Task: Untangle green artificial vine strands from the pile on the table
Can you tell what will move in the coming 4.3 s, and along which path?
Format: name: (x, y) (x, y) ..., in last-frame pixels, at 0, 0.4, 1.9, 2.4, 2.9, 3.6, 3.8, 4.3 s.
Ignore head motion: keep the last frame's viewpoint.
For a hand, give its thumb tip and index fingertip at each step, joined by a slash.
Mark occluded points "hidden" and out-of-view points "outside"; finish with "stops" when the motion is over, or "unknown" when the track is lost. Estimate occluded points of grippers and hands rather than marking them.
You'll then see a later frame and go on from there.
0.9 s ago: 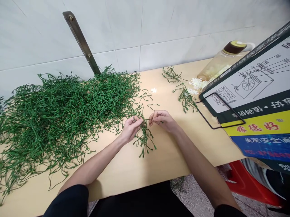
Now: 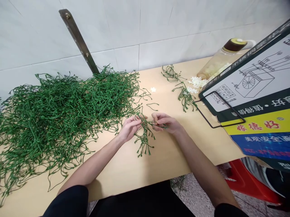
green artificial vine sprig: (145, 134) (145, 136) (141, 139) (140, 137) (140, 139) (138, 136) (138, 137) (142, 136)
left hand: (141, 121)/(138, 122) (141, 123)/(137, 116) (146, 122)/(143, 125) (144, 120)/(141, 121) (144, 121)/(141, 120) (141, 118)/(135, 116) (142, 119)/(135, 118) unknown
right hand: (157, 123)/(160, 122) (151, 122)/(155, 122) (145, 124)/(144, 124) (146, 123)/(143, 126) (146, 123)/(147, 128) (144, 119)/(143, 113) (139, 131)/(145, 132) (145, 120)/(147, 124)

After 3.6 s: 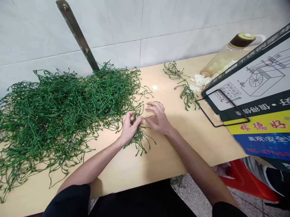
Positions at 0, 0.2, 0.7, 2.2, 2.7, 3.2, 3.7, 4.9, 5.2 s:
right hand: (145, 117)/(144, 112) (140, 129)/(146, 131) (146, 118)/(148, 123) (149, 118)/(149, 121) (148, 125)/(149, 119) (146, 127)/(149, 122) (153, 108)/(149, 121) (148, 125)/(147, 130) (146, 125)/(147, 128)

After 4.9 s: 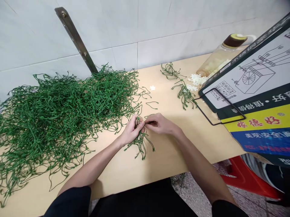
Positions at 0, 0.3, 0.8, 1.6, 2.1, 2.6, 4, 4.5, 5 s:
green artificial vine sprig: (140, 138) (135, 139) (131, 144) (133, 144) (133, 144) (129, 148) (133, 145) (138, 146) (137, 144)
left hand: (145, 122)/(142, 123) (143, 123)/(141, 123) (135, 127)/(134, 128) (135, 129)/(132, 129) (135, 129)/(129, 129) (137, 130)/(130, 129) (141, 129)/(137, 128) stops
right hand: (147, 125)/(146, 130) (145, 126)/(146, 128) (143, 124)/(151, 128) (134, 134)/(138, 136) (136, 132)/(138, 131) (136, 135)/(139, 133) (142, 139)/(142, 130) (143, 130)/(146, 123) (140, 128)/(140, 128)

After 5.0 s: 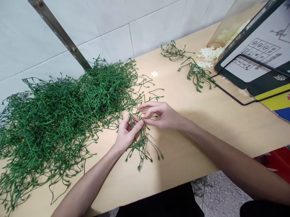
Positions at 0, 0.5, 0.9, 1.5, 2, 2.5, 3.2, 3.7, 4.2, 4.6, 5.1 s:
green artificial vine sprig: (142, 141) (135, 138) (137, 139) (138, 140) (136, 139) (136, 141) (133, 137) (136, 137) (151, 139) (162, 142) (154, 141)
left hand: (143, 121)/(138, 123) (143, 118)/(136, 119) (143, 118)/(135, 120) (144, 120)/(137, 121) (142, 119)/(135, 121) (141, 119)/(135, 122) (135, 115)/(129, 119) (136, 116)/(131, 118) (133, 126)/(141, 125) (141, 117)/(138, 116) (140, 120)/(137, 123)
right hand: (144, 122)/(144, 122) (144, 118)/(141, 121) (145, 121)/(151, 126) (149, 120)/(158, 120) (149, 119)/(156, 122) (148, 118)/(155, 121) (146, 114)/(155, 110) (141, 112)/(143, 112) (143, 110)/(154, 115) (142, 118)/(155, 117) (135, 126)/(151, 120)

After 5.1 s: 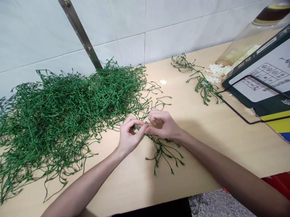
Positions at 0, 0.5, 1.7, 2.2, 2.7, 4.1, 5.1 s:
green artificial vine sprig: (161, 148) (160, 149) hidden (134, 156) (137, 157) (149, 153) (148, 147)
right hand: (143, 130)/(159, 127) (147, 121)/(156, 130) (152, 111)/(164, 119) (170, 145)/(180, 146) unknown

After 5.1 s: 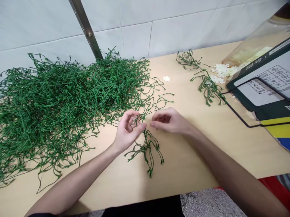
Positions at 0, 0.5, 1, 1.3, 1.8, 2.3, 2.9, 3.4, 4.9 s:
green artificial vine sprig: (147, 145) (152, 142) (150, 138) (146, 139) (144, 138) (145, 140) (142, 136) (141, 136) (143, 139)
left hand: (146, 125)/(140, 115) (150, 128)/(146, 122) (150, 133)/(147, 127) (148, 123)/(142, 124) (148, 122)/(143, 122) (149, 125)/(145, 125) (148, 120)/(139, 124) (149, 122)/(142, 124) (148, 125)/(144, 128)
right hand: (147, 126)/(152, 127) (149, 134)/(146, 133) (148, 127)/(147, 119) (146, 128)/(150, 120) (151, 123)/(154, 118) (149, 125)/(146, 127) (151, 123)/(153, 129) (161, 108)/(153, 115) (154, 126)/(161, 129)

